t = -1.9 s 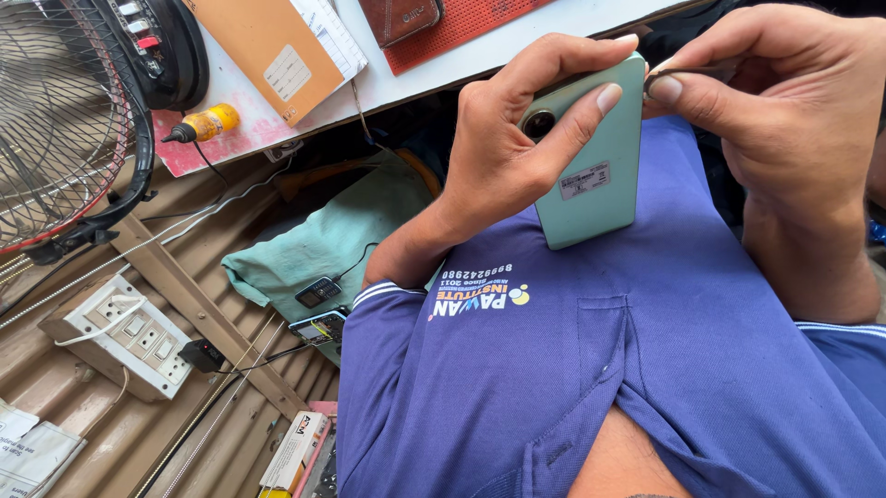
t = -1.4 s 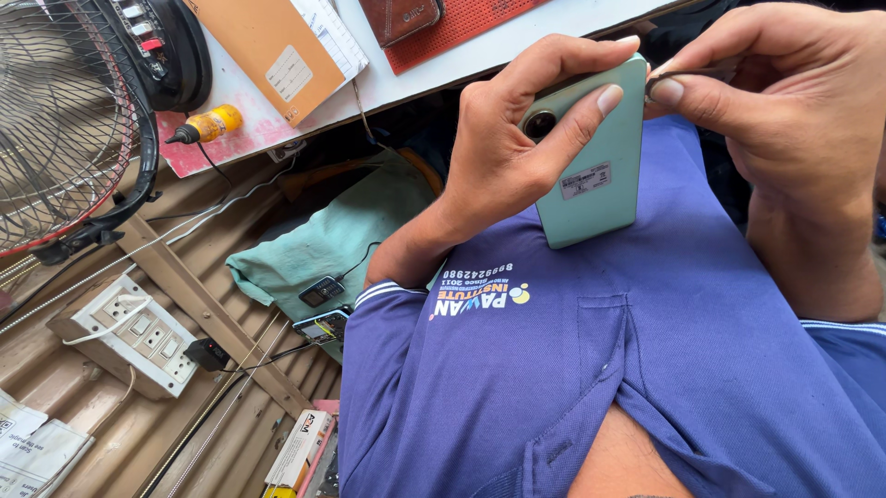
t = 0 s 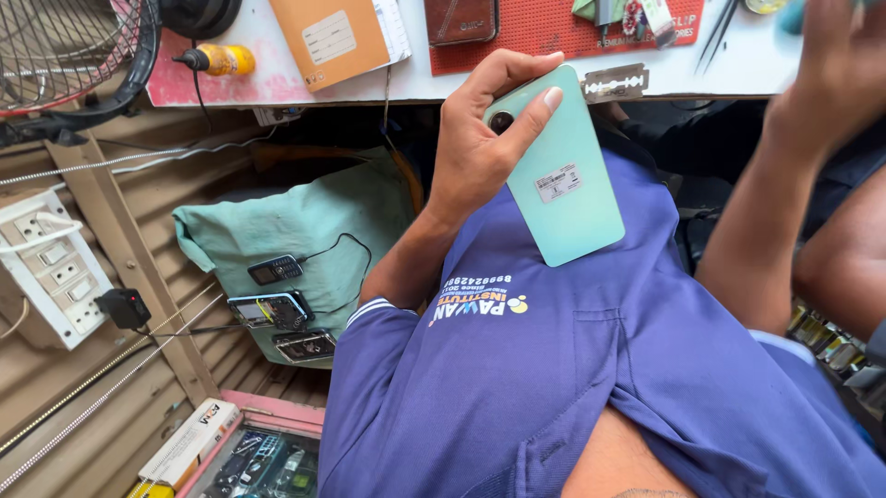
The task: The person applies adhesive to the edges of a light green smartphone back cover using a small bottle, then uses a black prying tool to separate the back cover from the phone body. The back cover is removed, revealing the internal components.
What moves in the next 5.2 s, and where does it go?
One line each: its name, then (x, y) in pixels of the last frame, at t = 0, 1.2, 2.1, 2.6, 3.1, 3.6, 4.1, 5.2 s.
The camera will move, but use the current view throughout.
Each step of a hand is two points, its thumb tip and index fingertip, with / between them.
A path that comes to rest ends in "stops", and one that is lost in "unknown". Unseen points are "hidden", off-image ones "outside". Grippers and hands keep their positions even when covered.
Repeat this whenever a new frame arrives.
light green smartphone: (556, 166) (576, 166) (576, 173) (572, 169) (595, 180) (593, 184) stops
metal razor blade: (616, 83) (661, 100) (655, 104) (649, 100) (685, 123) (684, 129) (680, 135) (674, 148)
teal needle-tip bottle: (806, 17) (717, 194) hidden hidden hidden hidden hidden hidden
left hand: (558, 98)/(560, 66) (594, 109)/(598, 80) (589, 111)/(592, 83) (582, 107)/(586, 75) (616, 127)/(627, 95) (616, 136)/(627, 105) (616, 139)/(625, 109) (619, 147)/(632, 114)
right hand: (796, 17)/outside (677, 218)/(758, 190) unknown

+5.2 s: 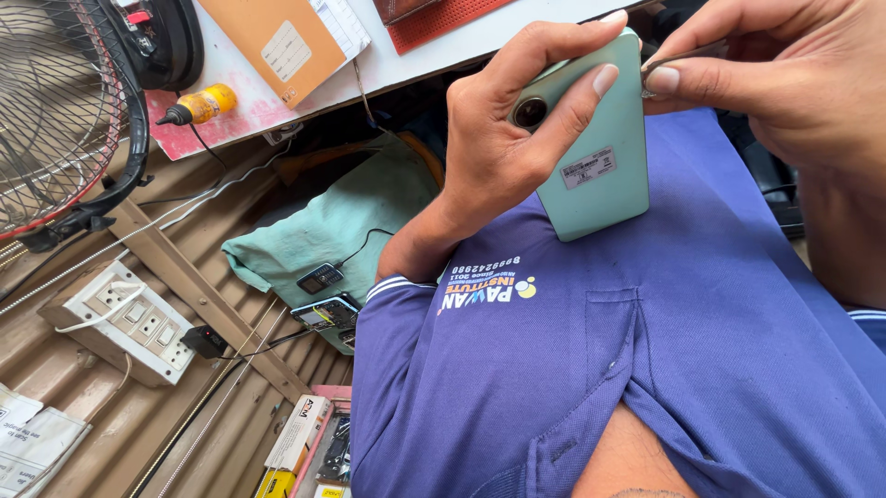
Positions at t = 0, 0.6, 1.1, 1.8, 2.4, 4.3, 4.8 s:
light green smartphone: (587, 138) (584, 134) (586, 137) (589, 137) (593, 137) (567, 124) (572, 135)
metal razor blade: (684, 55) (682, 53) (683, 47) (690, 34) (699, 15) outside outside
teal needle-tip bottle: hidden hidden hidden hidden hidden outside (843, 63)
left hand: (605, 80)/(609, 35) (596, 73)/(598, 33) (599, 77)/(603, 38) (609, 74)/(618, 24) (621, 72)/(628, 22) (571, 50)/outside (564, 57)/(590, 27)
right hand: (665, 72)/(660, 58) (667, 64)/(661, 48) (658, 59)/(666, 45) (667, 44)/(671, 43) (674, 34)/(679, 29) outside (797, 101)/outside

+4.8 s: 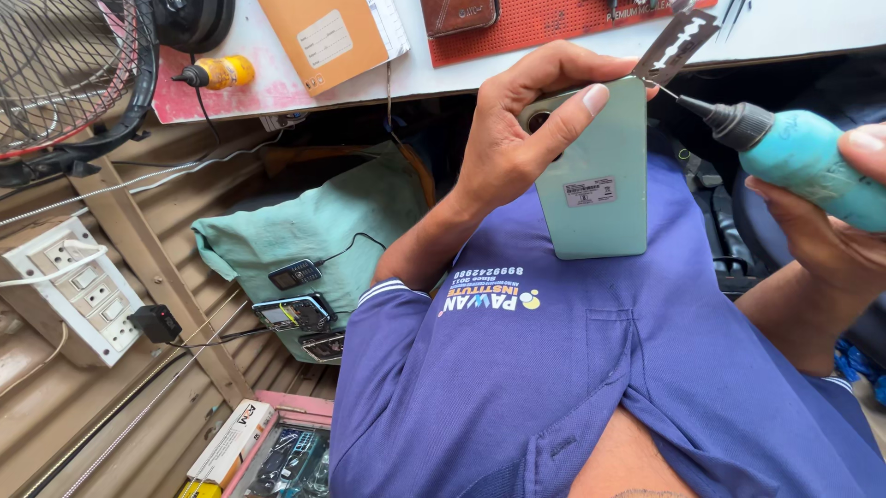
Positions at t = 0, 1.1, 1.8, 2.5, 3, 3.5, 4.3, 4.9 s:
light green smartphone: (591, 169) (595, 173) (584, 174) (622, 185) (621, 190) (619, 190) (608, 190) (618, 193)
metal razor blade: (676, 46) (687, 50) (651, 43) (736, 84) (727, 95) (726, 85) (702, 100) (705, 122)
left hand: (598, 100)/(623, 80) (605, 102)/(631, 85) (574, 88)/(603, 78) (644, 113)/(655, 109) (635, 113)/(653, 117) (636, 107)/(652, 112) (607, 115)/(633, 104) (613, 126)/(651, 117)
right hand: (761, 180)/(841, 138) (826, 98)/(832, 90) unknown

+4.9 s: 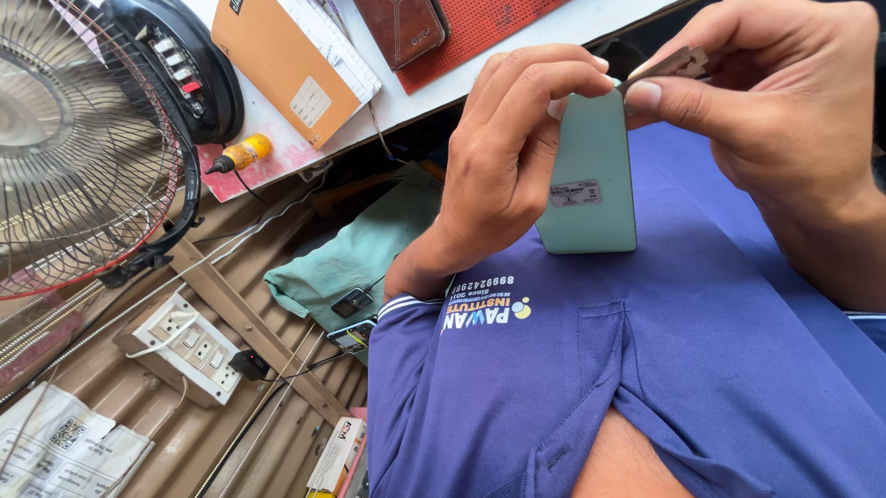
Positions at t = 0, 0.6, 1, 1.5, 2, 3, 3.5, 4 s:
metal razor blade: (669, 68) (657, 79) (658, 103) (659, 113) (661, 116) (660, 106) hidden hidden
left hand: (564, 103)/(594, 85) (596, 114)/(595, 84) (606, 103)/(591, 94) (617, 109)/(595, 84) (620, 104)/(600, 78) (609, 94)/(589, 78) (556, 79)/(565, 95) (616, 73)/(609, 74)
right hand: (636, 88)/(649, 72) (631, 101)/(642, 76) (636, 118)/(645, 97) (638, 127)/(643, 110) (639, 131)/(643, 111) (648, 123)/(653, 102) unknown

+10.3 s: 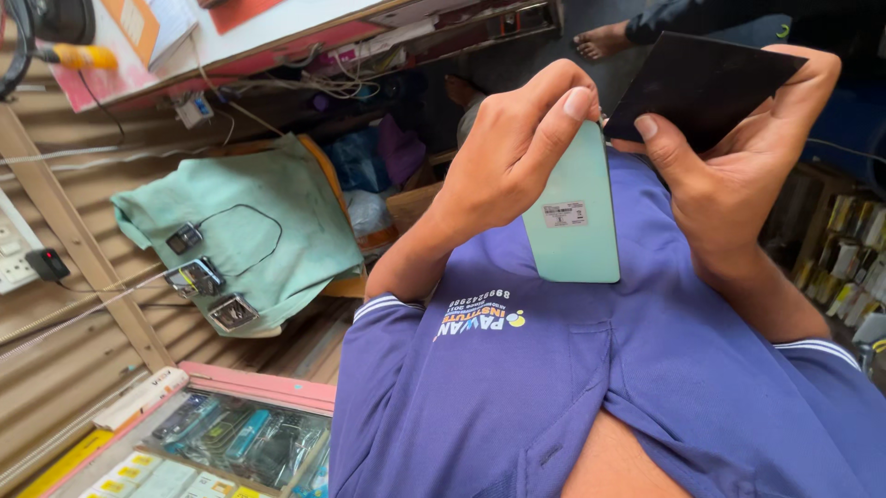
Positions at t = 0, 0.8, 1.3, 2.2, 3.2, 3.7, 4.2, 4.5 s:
light green smartphone: (572, 205) (325, 128) (358, 127) (350, 131) (347, 138) (339, 160) (304, 159) (319, 157)
black prying card: (700, 91) (457, 91) (469, 132) (459, 205) (459, 176) (457, 163) (443, 142) (436, 137)
left hand: (579, 95)/(584, 114) (325, 17)/(360, 52) (376, 49)/(362, 34) (328, 83)/(323, 62) (296, 85)/(300, 70) (265, 120)/(267, 114) (272, 143)/(267, 141) (348, 178)/(336, 133)
right hand: (650, 127)/(743, 76) (430, 126)/(429, 106) (446, 167)/(447, 152) (436, 214)/(429, 194) (428, 195)/(429, 180) (424, 177)/(427, 167) (418, 174)/(417, 161) (409, 170)/(409, 153)

